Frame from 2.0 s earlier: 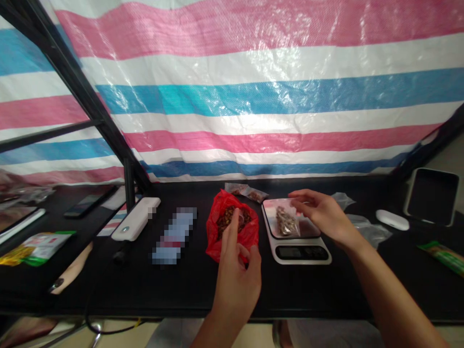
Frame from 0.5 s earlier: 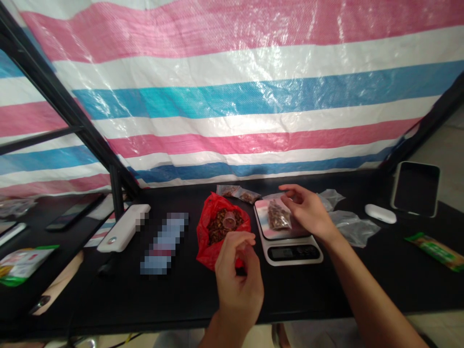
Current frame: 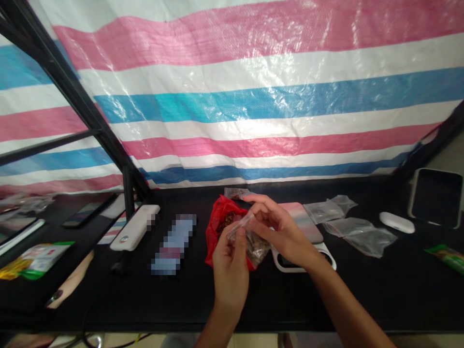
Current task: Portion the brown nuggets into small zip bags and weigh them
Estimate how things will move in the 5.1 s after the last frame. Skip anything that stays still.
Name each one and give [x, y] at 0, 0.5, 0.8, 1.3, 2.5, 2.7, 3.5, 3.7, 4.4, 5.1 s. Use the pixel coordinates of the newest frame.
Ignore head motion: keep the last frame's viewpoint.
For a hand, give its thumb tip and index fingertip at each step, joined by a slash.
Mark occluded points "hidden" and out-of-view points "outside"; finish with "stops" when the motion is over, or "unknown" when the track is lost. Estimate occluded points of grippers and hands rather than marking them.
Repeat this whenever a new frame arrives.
small clear zip bag of nuggets: [253, 243] [246, 238] [242, 239] [242, 242] [270, 197] stops
small clear zip bag: [320, 212] [320, 212] [320, 212] [320, 212] [320, 212] [320, 212] [252, 230] [235, 239] [208, 252] [197, 255]
left hand: [245, 227]/[247, 222] [234, 229]/[238, 230] [232, 231]/[235, 232] [229, 231]/[232, 236] [229, 237]/[232, 244] [228, 240]/[231, 247] [262, 241]/[242, 211] [249, 235]/[242, 215] [199, 218]/[214, 223] [210, 232]/[216, 223]
right hand: [249, 220]/[243, 200] [239, 223]/[235, 207] [234, 225]/[228, 210] [231, 232]/[227, 211] [281, 193]/[278, 181] [314, 195]/[308, 186] [255, 217]/[253, 221] [234, 232]/[233, 241] [215, 258]/[231, 259] [221, 240]/[216, 235]

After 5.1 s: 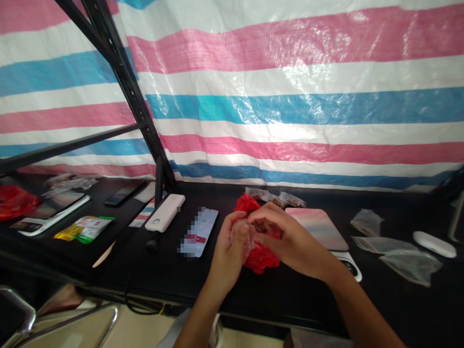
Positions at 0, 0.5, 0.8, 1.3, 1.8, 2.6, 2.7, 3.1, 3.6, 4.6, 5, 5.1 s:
small clear zip bag: [243, 238] [239, 224] [230, 225] [232, 231] [225, 232] [239, 230] [243, 229] [242, 227] [231, 227] [228, 222] stops
small clear scoop cup: hidden [263, 222] [256, 223] [252, 226] [247, 229] [248, 220] [250, 222] [246, 220] [259, 217] [252, 224] [251, 220] [252, 219]
left hand: [247, 222]/[247, 216] [243, 217]/[241, 216] [237, 221]/[230, 220] [242, 229]/[236, 224] [240, 228]/[228, 222] [245, 232]/[231, 206] [246, 232]/[234, 206] [246, 227]/[243, 216] [241, 220]/[235, 220] [242, 220]/[230, 216] stops
right hand: [253, 231]/[249, 226] [269, 214]/[256, 213] [273, 232]/[251, 219] [265, 231]/[247, 223] [252, 232]/[240, 226] [256, 225]/[242, 214] [258, 225]/[240, 217] [258, 223]/[234, 217] [266, 221]/[252, 214] [253, 229]/[245, 223] [251, 225]/[241, 217] [251, 223]/[241, 216]

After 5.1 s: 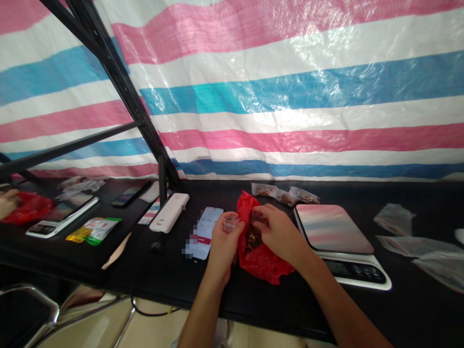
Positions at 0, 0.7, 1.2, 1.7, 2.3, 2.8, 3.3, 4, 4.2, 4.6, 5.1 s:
small clear zip bag: [230, 224] [234, 243] [221, 236] [229, 232] [238, 227] [241, 229] [229, 239] [231, 236] [230, 233] [229, 232] [226, 228]
small clear scoop cup: [259, 218] [260, 229] [251, 232] [256, 224] [256, 213] [246, 221] [269, 224] [260, 229] [258, 230] [260, 228] [257, 219]
left hand: [246, 220]/[237, 216] [246, 241]/[236, 239] [238, 230]/[226, 234] unknown
right hand: [258, 223]/[247, 215] [271, 233]/[251, 227] [259, 235]/[243, 231] [257, 230]/[246, 220] [262, 218]/[251, 207] [260, 224]/[235, 217] [278, 229]/[258, 222] [267, 235]/[251, 226] [267, 237]/[251, 228] [264, 235]/[250, 227] [264, 224]/[254, 213]

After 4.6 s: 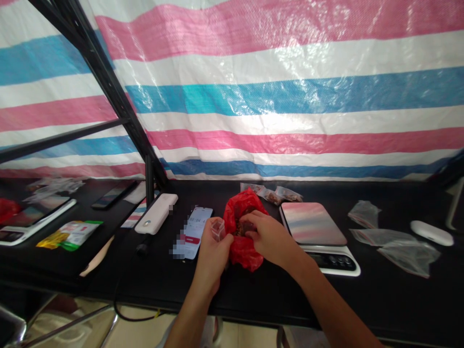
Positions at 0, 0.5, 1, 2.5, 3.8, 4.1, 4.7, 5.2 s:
small clear zip bag: [218, 231] [215, 227] [229, 229] [222, 224] [225, 226] [226, 227] [223, 227] [229, 227]
small clear scoop cup: [247, 226] [245, 218] [235, 215] [247, 222] [247, 210] [247, 224] [244, 211] [237, 210]
left hand: [232, 237]/[225, 223] [229, 224]/[222, 221] [238, 225]/[236, 218] [235, 219]/[229, 218] [233, 222]/[228, 222] [235, 226]/[230, 225] [232, 221]/[228, 221] [238, 222]/[233, 219]
right hand: [252, 233]/[238, 226] [251, 223]/[242, 212] [249, 223]/[226, 218] [248, 225]/[239, 218] [253, 215]/[242, 206] [255, 227]/[242, 221] [251, 215]/[242, 206] [248, 214]/[234, 204]

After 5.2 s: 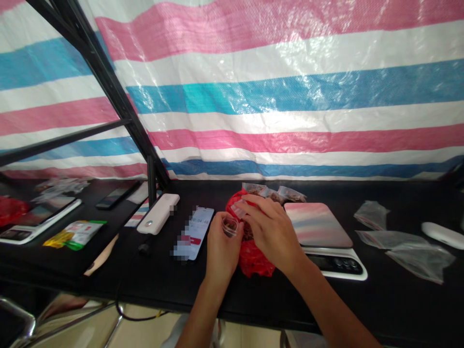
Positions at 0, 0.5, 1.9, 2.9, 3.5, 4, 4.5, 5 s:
small clear zip bag: [230, 227] [224, 227] [332, 227] [310, 218] [267, 225] [301, 211] [315, 220] [319, 221]
small clear scoop cup: [239, 210] hidden hidden [247, 222] stops
left hand: [239, 222]/[234, 219] [232, 224]/[220, 212] [274, 242]/[279, 223] [240, 236]/[253, 231] [225, 230]/[234, 228] [225, 229]/[234, 229] [232, 229]/[241, 228] [234, 229]/[243, 228]
right hand: [250, 214]/[235, 205] [235, 236]/[228, 229] [374, 187]/[357, 184] [300, 219]/[298, 209] [265, 228]/[254, 215] [297, 211]/[291, 197] [325, 209]/[316, 200] [376, 198]/[363, 194]

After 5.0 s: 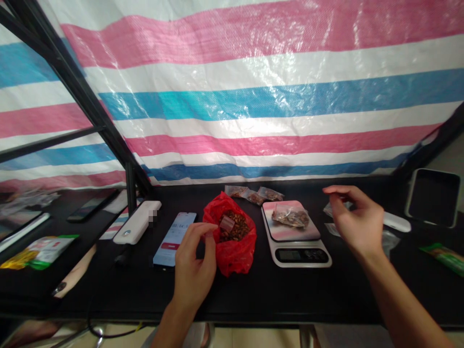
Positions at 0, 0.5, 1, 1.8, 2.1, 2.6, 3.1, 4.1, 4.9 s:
small clear zip bag: [290, 217] [290, 217] [276, 216] [263, 213] [287, 203] [295, 214] [293, 216] [296, 219] [296, 219]
left hand: [210, 232]/[219, 230] [217, 230]/[226, 230] [216, 230]/[224, 230] [193, 232]/[196, 225] [177, 241]/[185, 233] [186, 251]/[190, 247] [200, 237]/[203, 232] [216, 241]/[226, 225] [203, 234]/[215, 228]
right hand: [333, 194]/[324, 191] [310, 206]/[303, 201] [272, 220]/[266, 207] [259, 215]/[252, 204] [281, 207]/[278, 194] [292, 215]/[285, 204] [291, 217]/[283, 207] [307, 196]/[302, 189] [315, 194]/[306, 194]

